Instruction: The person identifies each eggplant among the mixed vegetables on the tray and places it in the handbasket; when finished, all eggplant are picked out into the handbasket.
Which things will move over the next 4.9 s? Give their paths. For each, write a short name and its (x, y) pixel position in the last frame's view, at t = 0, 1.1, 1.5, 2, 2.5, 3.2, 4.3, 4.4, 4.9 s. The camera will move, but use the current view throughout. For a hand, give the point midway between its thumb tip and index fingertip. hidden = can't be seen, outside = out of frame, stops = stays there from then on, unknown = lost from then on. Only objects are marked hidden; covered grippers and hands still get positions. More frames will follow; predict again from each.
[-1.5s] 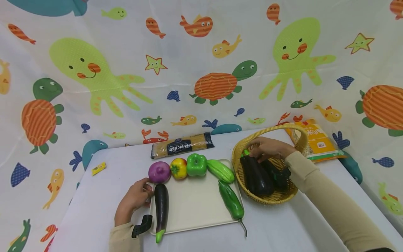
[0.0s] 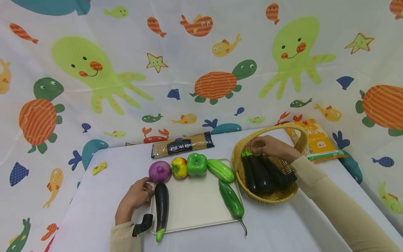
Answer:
dark purple eggplant with green stem: (162, 208) (162, 208) (162, 207) (168, 203) (176, 201) (178, 206) (188, 206) (188, 202) (191, 198)
right hand: (249, 150) (162, 230) (153, 241) (168, 227) (187, 211) (191, 205) (199, 195) (197, 193) (201, 191)

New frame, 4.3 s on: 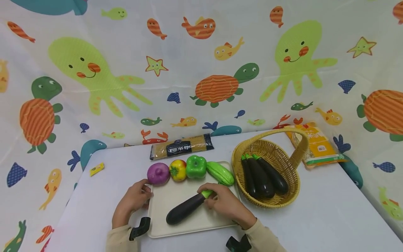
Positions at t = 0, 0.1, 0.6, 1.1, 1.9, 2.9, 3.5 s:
dark purple eggplant with green stem: (186, 209) (187, 205) (190, 201) (190, 204) (252, 218) (273, 173) (271, 175)
right hand: (198, 198) (196, 196) (200, 195) (200, 189) (242, 178) (256, 149) (252, 154)

